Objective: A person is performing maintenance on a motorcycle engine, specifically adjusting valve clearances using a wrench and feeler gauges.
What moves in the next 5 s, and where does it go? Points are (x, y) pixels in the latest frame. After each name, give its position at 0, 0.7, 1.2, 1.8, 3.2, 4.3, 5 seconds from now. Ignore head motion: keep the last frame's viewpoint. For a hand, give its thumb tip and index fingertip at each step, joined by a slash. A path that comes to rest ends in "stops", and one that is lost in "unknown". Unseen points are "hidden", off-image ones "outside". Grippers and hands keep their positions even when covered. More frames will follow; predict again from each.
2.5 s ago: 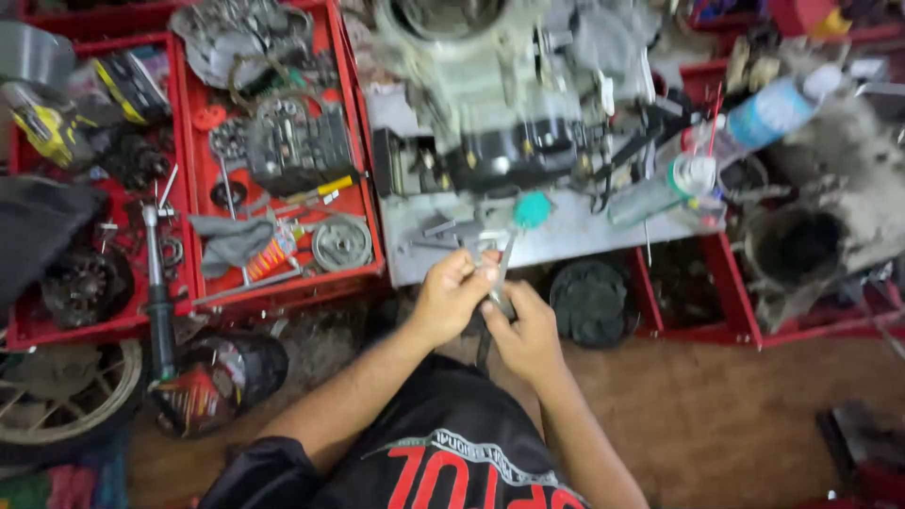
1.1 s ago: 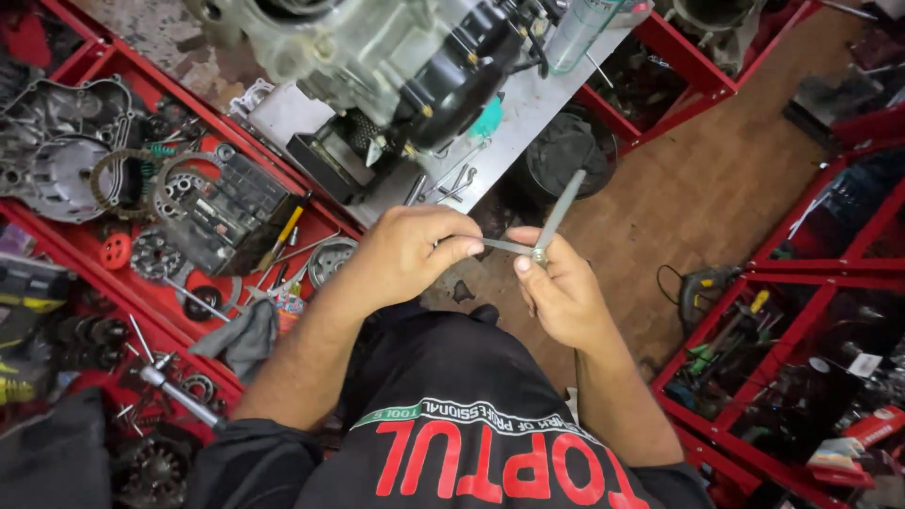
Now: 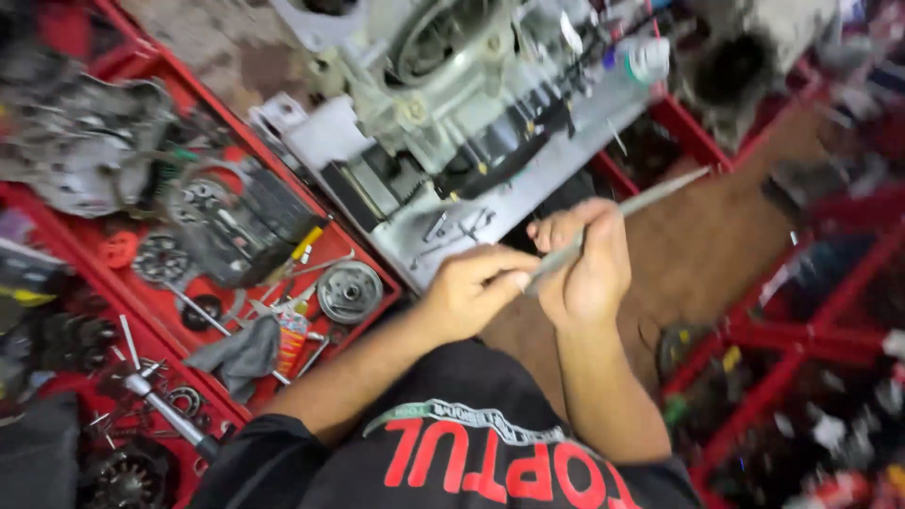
feeler gauge set: (568, 253) (541, 218) (617, 51) (528, 70) (523, 93) hidden hidden
left hand: (525, 272)/(537, 263) (450, 242)/(448, 243) outside outside outside unknown
right hand: (616, 214)/(574, 226) (541, 219)/(532, 195) (598, 35)/(620, 12) outside outside unknown

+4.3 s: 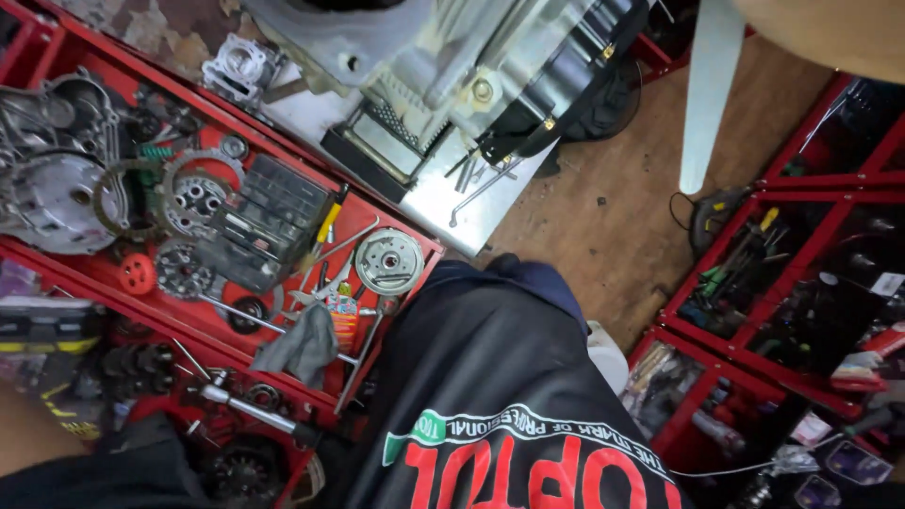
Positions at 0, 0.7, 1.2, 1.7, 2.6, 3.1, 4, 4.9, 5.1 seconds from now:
feeler gauge set: hidden hidden outside outside (606, 53) (593, 63) (603, 79) (591, 77) (588, 79)
small dark valve adjusting tool: (502, 168) (502, 168) (507, 160) (511, 152) (547, 263) (280, 273) outside outside outside

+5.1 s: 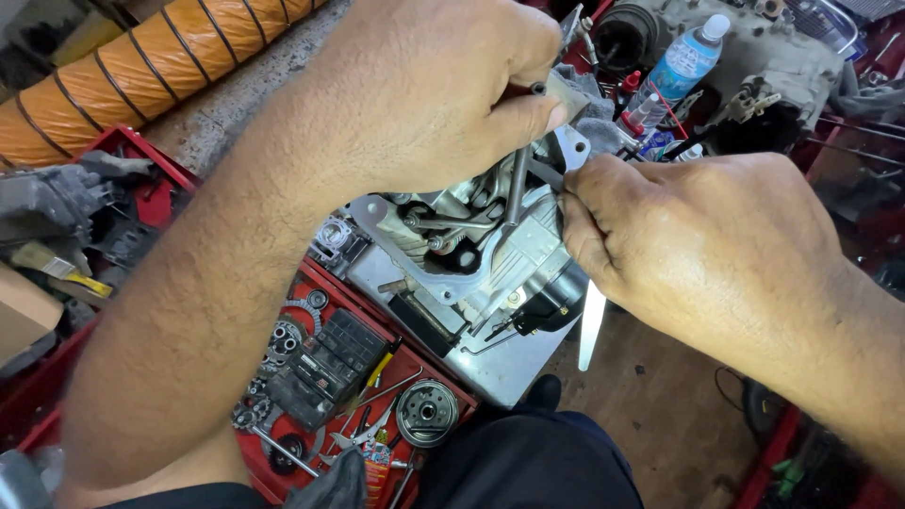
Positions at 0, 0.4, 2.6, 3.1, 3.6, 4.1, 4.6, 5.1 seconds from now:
feeler gauge set: (594, 300) (593, 303) (580, 227) stops
small dark valve adjusting tool: (522, 158) (524, 163) hidden hidden (425, 138) (533, 74) (541, 68) (523, 92)
silver offset ring wrench: (491, 344) (491, 344) (491, 344) (491, 344) (534, 255) (605, 110) (594, 59) (584, 70)
left hand: (557, 111)/(490, 106) (558, 120)/(489, 113) (559, 231)/(522, 225) unknown

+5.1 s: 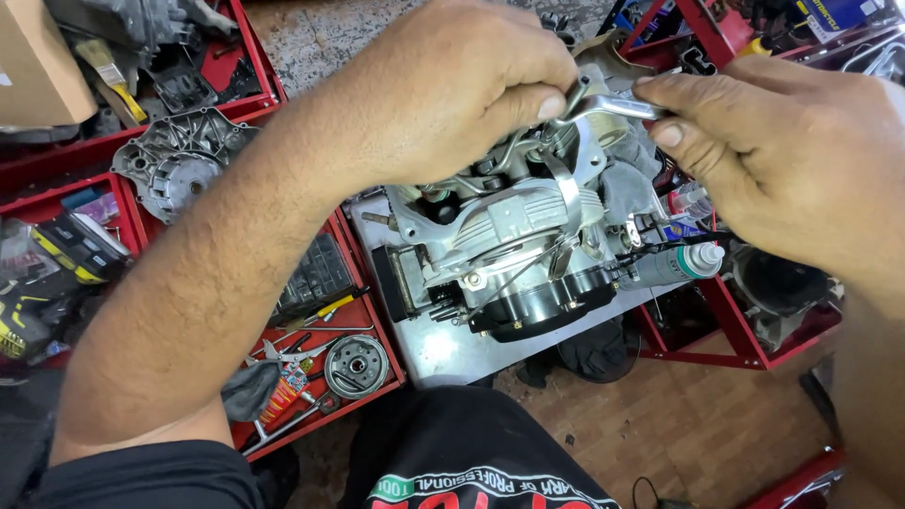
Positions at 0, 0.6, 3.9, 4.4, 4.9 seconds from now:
feeler gauge set: (568, 233) (568, 233) (568, 233) (568, 233) (590, 218)
small dark valve adjusting tool: (577, 92) (575, 90) hidden (525, 17) (536, 51)
silver offset ring wrench: (643, 110) (622, 96) hidden (604, 12) (659, 53)
right hand: (661, 131)/(652, 84) (645, 101)/(624, 67) unknown

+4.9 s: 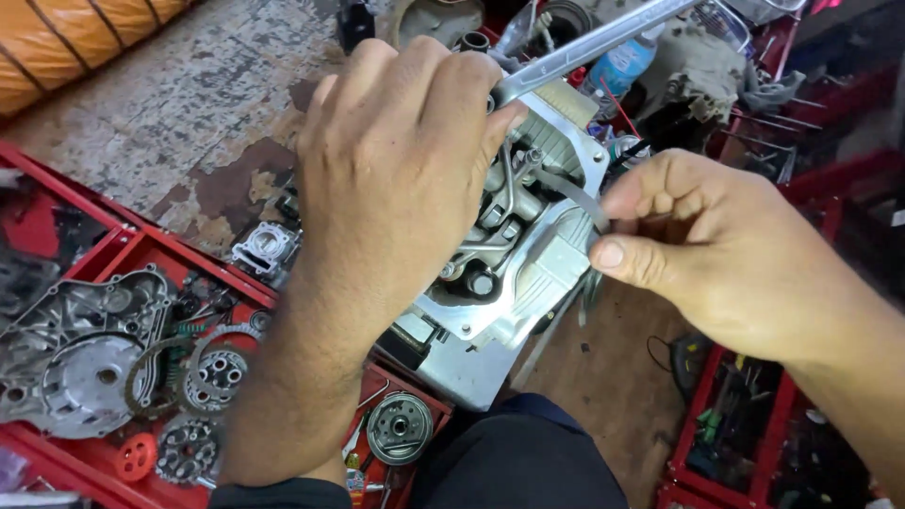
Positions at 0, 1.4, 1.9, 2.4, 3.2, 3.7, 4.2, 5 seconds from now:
feeler gauge set: (597, 218) (635, 215) (672, 213) (618, 194) (633, 201) (617, 202) (624, 212) (586, 232)
small dark valve adjusting tool: (491, 102) hidden hidden hidden hidden hidden (494, 116) (551, 120)
silver offset ring wrench: (601, 41) (585, 69) (608, 83) (592, 88) (591, 87) (590, 82) (636, 86) (636, 126)
left hand: (526, 103)/(474, 90) (505, 118)/(444, 129) (518, 102)/(466, 132) (535, 116)/(468, 132) (530, 122)/(467, 129) (525, 115)/(462, 130) (532, 132)/(472, 117) (583, 152)/(561, 129)
right hand: (595, 252)/(603, 222) (589, 223)/(594, 190) (628, 219)/(632, 181) (591, 203)/(598, 172) (593, 226)/(602, 167) (586, 212)/(585, 177) (587, 222)/(591, 184) (668, 155)/(648, 79)

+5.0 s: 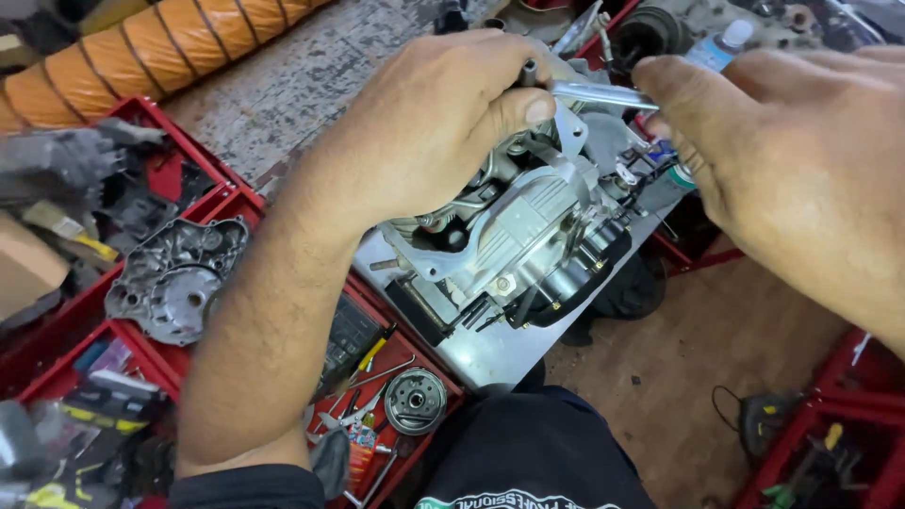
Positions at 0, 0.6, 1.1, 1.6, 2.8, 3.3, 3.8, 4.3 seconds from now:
feeler gauge set: (580, 209) (580, 209) (580, 209) (580, 209) (580, 209) (580, 209) (580, 209) (596, 158)
small dark valve adjusting tool: (529, 73) (538, 84) (540, 81) (544, 79) (552, 113) (538, 84) (524, 56) (511, 28)
silver offset ring wrench: (636, 99) (629, 99) (598, 117) (604, 132) (622, 94) (637, 77) (661, 52) (700, 11)
left hand: (551, 102)/(545, 87) (526, 118)/(502, 117) (535, 104)/(520, 108) (530, 99)/(536, 61) (532, 111)/(517, 116) unknown
right hand: (666, 129)/(653, 52) (700, 127)/(648, 41) (714, 155)/(609, 74) (629, 104)/(727, 175) (674, 109)/(634, 52) (690, 109)/(668, 103) (602, 187)/(650, 125) (589, 172)/(605, 182)

